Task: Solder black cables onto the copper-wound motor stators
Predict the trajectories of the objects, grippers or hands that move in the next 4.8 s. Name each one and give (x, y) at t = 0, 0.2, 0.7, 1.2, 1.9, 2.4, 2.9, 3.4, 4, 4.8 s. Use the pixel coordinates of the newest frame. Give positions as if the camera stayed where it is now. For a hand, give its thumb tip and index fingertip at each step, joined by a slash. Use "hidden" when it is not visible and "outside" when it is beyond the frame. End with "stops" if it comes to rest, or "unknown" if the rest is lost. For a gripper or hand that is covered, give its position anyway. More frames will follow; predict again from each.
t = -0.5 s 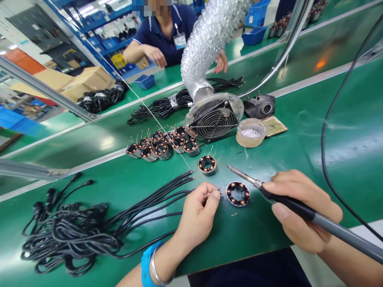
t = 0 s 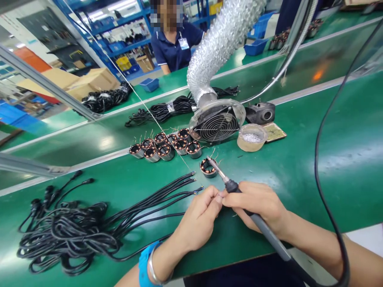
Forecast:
soldering iron: (251, 212) (258, 209) (256, 208) (267, 205) (264, 202) (324, 210) (321, 217) (323, 246) (318, 247) (326, 241)
black cable: (159, 240) (159, 239) (146, 248) (157, 242) (160, 238) (162, 238) stops
right hand: (234, 197)/(225, 205) (238, 198)/(230, 204) (237, 200)/(228, 201) (240, 202)/(237, 195) (242, 196)/(237, 191) (290, 204)/(275, 195) (280, 211)/(268, 203) (286, 230)/(268, 220) (285, 233)/(266, 222) (291, 222)/(276, 210)

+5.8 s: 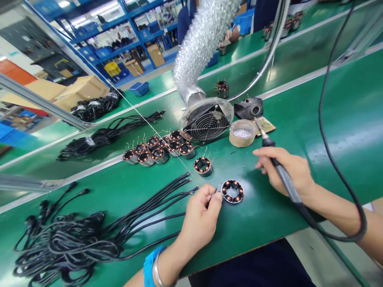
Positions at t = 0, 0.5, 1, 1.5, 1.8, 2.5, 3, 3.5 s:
soldering iron: (279, 166) (243, 193) (244, 191) (241, 189) (236, 189) (243, 186) (244, 183) (245, 182)
copper-wound motor stator: (232, 192) (230, 194) (231, 194) (232, 194) (230, 195) (235, 195) (249, 224) (249, 224)
copper-wound motor stator: (203, 166) (203, 166) (203, 166) (203, 166) (203, 166) (203, 166) (231, 185) (230, 186)
black cable: (159, 240) (159, 243) (141, 259) (167, 241) (166, 242) (192, 234) stops
left hand: (220, 191)/(215, 205) (221, 196)/(216, 200) (216, 192)/(215, 200) (216, 192)/(222, 197) (214, 194)/(218, 202) (199, 184)/(205, 179) (200, 174)/(205, 180) (221, 174)/(216, 182)
right hand: (262, 159)/(253, 153) (232, 191)/(224, 192) (228, 193)/(222, 190) (226, 192)/(220, 189) (224, 191)/(215, 187) (228, 192)/(221, 183) (228, 194)/(225, 173) (231, 194)/(224, 177)

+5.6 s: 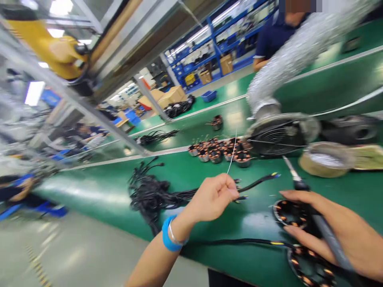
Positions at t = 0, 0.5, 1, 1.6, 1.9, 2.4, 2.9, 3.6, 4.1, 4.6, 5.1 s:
soldering iron: (316, 217) (321, 208) (300, 206) (294, 206) (299, 203) (298, 201) (309, 206) (382, 213) (376, 211) (364, 235) (373, 234)
copper-wound motor stator: (291, 215) (294, 213) (286, 206) (282, 206) (285, 205) (284, 207) (286, 206) stops
black cable: (242, 190) (250, 201) (222, 197) (221, 196) (221, 197) (220, 193) stops
left hand: (237, 190)/(233, 196) (252, 193)/(250, 203) (258, 190)/(257, 201) (258, 190)/(259, 201) (260, 192)/(257, 204) (266, 199)/(260, 207) (271, 195)/(263, 205) (265, 192)/(262, 201) stops
right hand: (286, 219)/(284, 197) (291, 202)/(288, 189) (275, 201)/(270, 191) (272, 202)/(266, 190) (271, 202)/(265, 190) (278, 195)/(269, 185) (280, 194)/(275, 190) (330, 201)/(315, 193) (325, 200)/(311, 194) (323, 219)/(300, 206) (328, 218)/(305, 203)

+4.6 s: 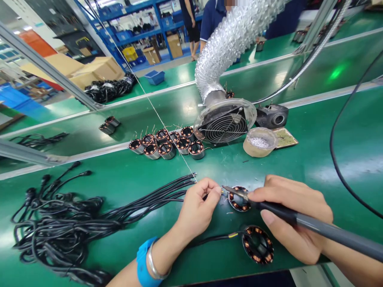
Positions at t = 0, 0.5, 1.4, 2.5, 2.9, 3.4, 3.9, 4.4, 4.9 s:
soldering iron: (299, 219) (306, 217) (254, 204) (255, 199) (310, 211) (308, 211) (307, 218) (308, 218) (313, 216)
black cable: (177, 200) (176, 200) (174, 201) (173, 219) stops
right hand: (268, 208)/(251, 202) (272, 207)/(256, 199) (237, 192)/(224, 194) (238, 191)/(229, 183) (272, 200)/(258, 188) (277, 207)/(265, 200) (275, 212)/(261, 204) (276, 213)/(261, 205) (284, 211)/(268, 203)

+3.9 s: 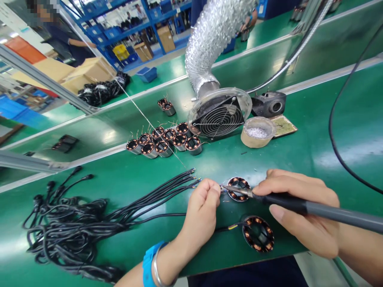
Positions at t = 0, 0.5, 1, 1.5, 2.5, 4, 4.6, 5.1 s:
soldering iron: (304, 206) (305, 206) (310, 204) (279, 198) (309, 212) (259, 198) stops
black cable: (174, 214) (174, 214) (174, 214) (172, 214) (173, 213) (171, 206) (171, 203) (168, 217)
left hand: (218, 184)/(218, 197) (218, 184)/(217, 198) (218, 184)/(217, 198) (221, 183)/(219, 199) (217, 184)/(217, 198) (222, 192)/(222, 202) (221, 193)/(222, 203) (227, 186)/(218, 199)
right hand: (272, 202)/(257, 196) (273, 203)/(257, 197) (280, 201)/(264, 194) (252, 185)/(239, 176) (273, 206)/(256, 199) (238, 187)/(228, 188) (239, 191)/(229, 189) (237, 193)/(232, 187)

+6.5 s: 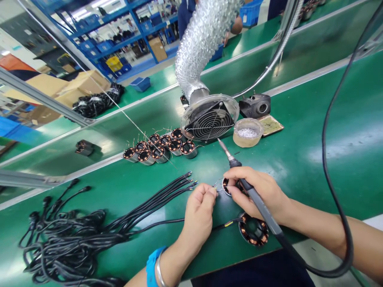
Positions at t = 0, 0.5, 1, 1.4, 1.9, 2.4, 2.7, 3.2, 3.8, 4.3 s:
soldering iron: (250, 190) (276, 200) (297, 205) (294, 213) (296, 219) (294, 228) (297, 223) (289, 174) (243, 192) (249, 189)
right hand: (234, 184)/(225, 178) (250, 188)/(234, 176) (269, 203)/(255, 196) (267, 211)/(251, 204) (274, 215)/(257, 207) (268, 219)/(249, 213) (273, 216)/(256, 209) (264, 162)/(260, 146) (230, 187)/(221, 190) (230, 186)/(222, 183)

